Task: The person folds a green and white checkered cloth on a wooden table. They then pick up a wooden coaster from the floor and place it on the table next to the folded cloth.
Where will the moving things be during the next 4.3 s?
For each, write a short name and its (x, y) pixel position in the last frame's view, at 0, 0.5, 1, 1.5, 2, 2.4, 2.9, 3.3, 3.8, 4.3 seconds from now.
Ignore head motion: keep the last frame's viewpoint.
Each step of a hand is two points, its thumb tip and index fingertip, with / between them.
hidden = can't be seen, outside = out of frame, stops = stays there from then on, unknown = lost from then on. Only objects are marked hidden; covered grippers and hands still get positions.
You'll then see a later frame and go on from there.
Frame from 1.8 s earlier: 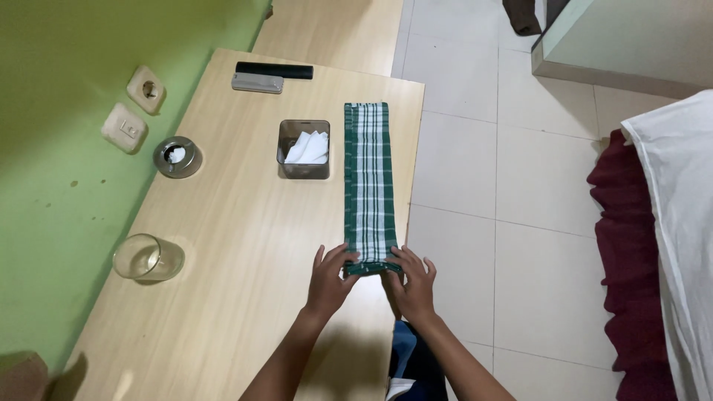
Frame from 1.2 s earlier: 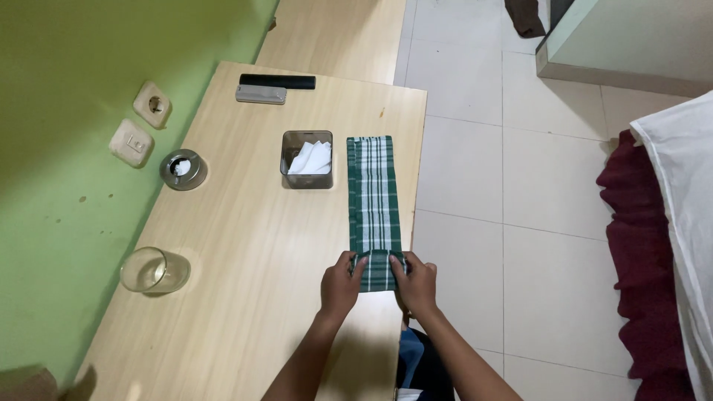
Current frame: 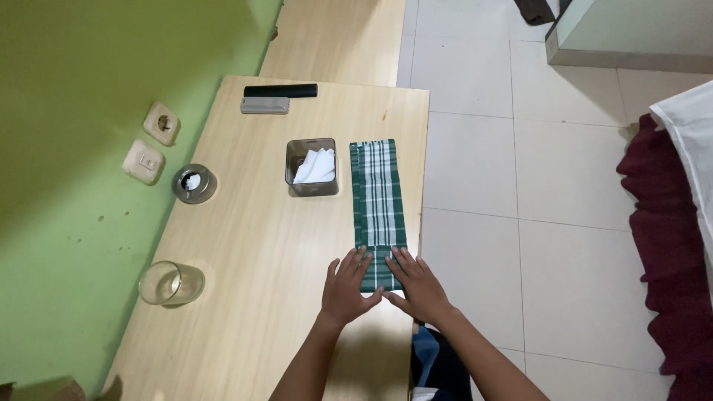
green and white checkered cloth: (379, 215) (379, 209) (378, 215) (373, 219) (376, 219) (374, 216) (372, 216) (367, 220) (364, 228) (363, 227)
left hand: (379, 289)/(368, 256) (371, 282)/(369, 261) (364, 260)/(357, 260) (360, 250)/(352, 250) (361, 273)/(365, 249) (373, 281)/(368, 250) (370, 273)/(363, 255) (362, 269)/(353, 253) (356, 262)/(345, 241) (357, 264)/(350, 243)
right hand: (385, 295)/(388, 257) (401, 279)/(395, 262) (402, 258)/(404, 263) (396, 252)/(400, 254) (384, 278)/(389, 251) (391, 282)/(385, 255) (395, 270)/(391, 254) (390, 257)/(393, 247) (381, 252)/(386, 240) (357, 274)/(362, 246)

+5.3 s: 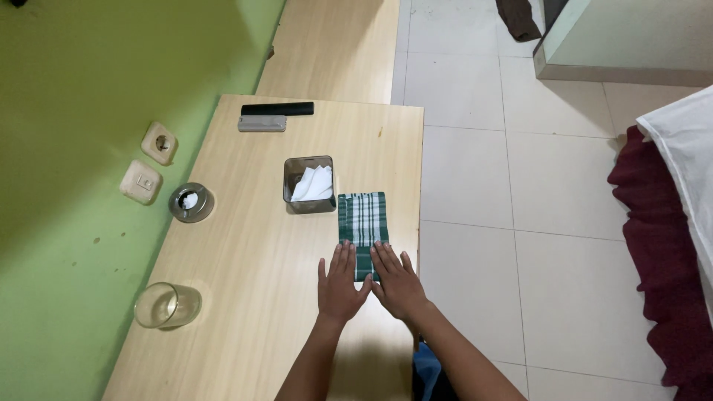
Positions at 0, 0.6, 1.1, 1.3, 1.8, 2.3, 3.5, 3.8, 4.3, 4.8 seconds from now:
green and white checkered cloth: (363, 234) (364, 235) (367, 241) (368, 248) (368, 250) (367, 249) (363, 257) (359, 255) (374, 280) (391, 286)
left hand: (369, 276)/(351, 247) (362, 277)/(358, 257) (364, 271)/(352, 255) (361, 269)/(350, 252) (358, 270)/(355, 249) (359, 281)/(355, 251) (355, 266)/(350, 246) stops
right hand: (371, 282)/(373, 249) (380, 282)/(377, 255) (382, 269)/(382, 255) (380, 266)/(386, 247) (370, 285)/(376, 252) (386, 279)/(377, 246) (362, 275)/(362, 248) (361, 266)/(362, 239) (384, 292)/(383, 265) (399, 302)/(403, 273)

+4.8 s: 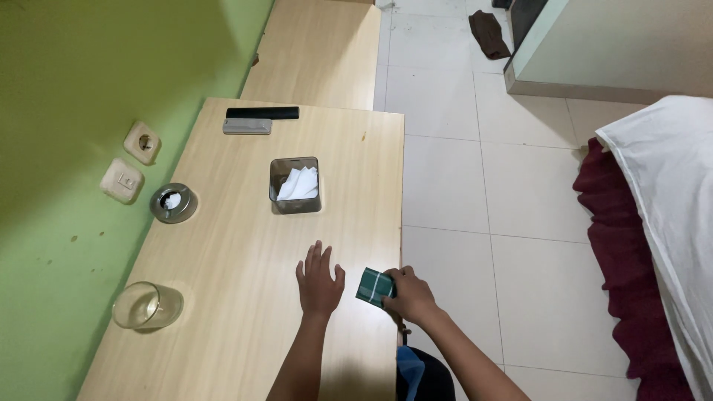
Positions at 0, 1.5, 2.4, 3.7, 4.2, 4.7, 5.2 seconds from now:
green and white checkered cloth: (375, 287) (372, 286) (375, 278) (378, 264) (367, 256) (377, 246) (381, 276)
right hand: (384, 303)/(388, 274) (371, 304)/(361, 285) (375, 294)/(364, 278) (361, 300)/(370, 265) (352, 290)/(358, 255) (364, 277)/(369, 241) (370, 312)/(371, 274)

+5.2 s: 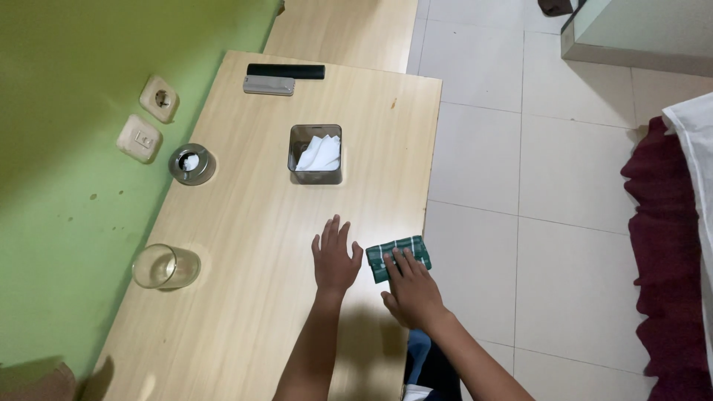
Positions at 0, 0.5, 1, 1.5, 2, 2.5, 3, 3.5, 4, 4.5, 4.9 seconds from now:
green and white checkered cloth: (398, 256) (395, 258) (390, 240) (392, 234) (398, 235) (399, 238) (394, 210) (395, 240) (393, 243) (391, 251) (384, 204)
right hand: (384, 292)/(388, 254) (381, 295)/(385, 257) (376, 276)/(383, 239) (380, 268)/(382, 231) (389, 269)/(387, 232) (389, 276)/(391, 236) (383, 249)/(386, 209) (388, 277)/(387, 238) (386, 278)/(383, 242) (382, 285)/(382, 251) (370, 239)/(376, 202)

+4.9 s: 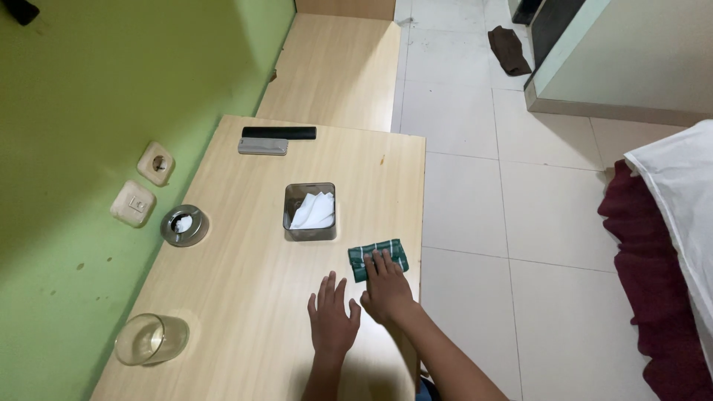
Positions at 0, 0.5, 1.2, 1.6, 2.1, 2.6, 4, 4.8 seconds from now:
green and white checkered cloth: (378, 257) (383, 226) (387, 203) (359, 221) (372, 241) (379, 264) (371, 280) (392, 306)
right hand: (366, 293)/(369, 256) (366, 256)/(375, 222) (366, 232)/(380, 200) (342, 254)/(352, 218) (359, 272)/(367, 238) (364, 298)/(373, 261) (367, 250)/(370, 230) (364, 316)/(369, 285)

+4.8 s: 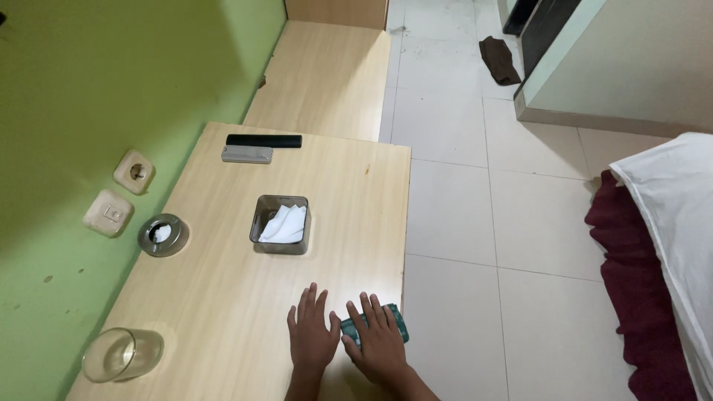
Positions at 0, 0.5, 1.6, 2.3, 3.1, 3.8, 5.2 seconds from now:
right hand: (345, 335)/(351, 302) (348, 335)/(357, 301) (357, 354)/(356, 314) (356, 351)/(355, 315) (363, 359)/(357, 320) (362, 346)/(359, 311) (364, 345)/(363, 310)

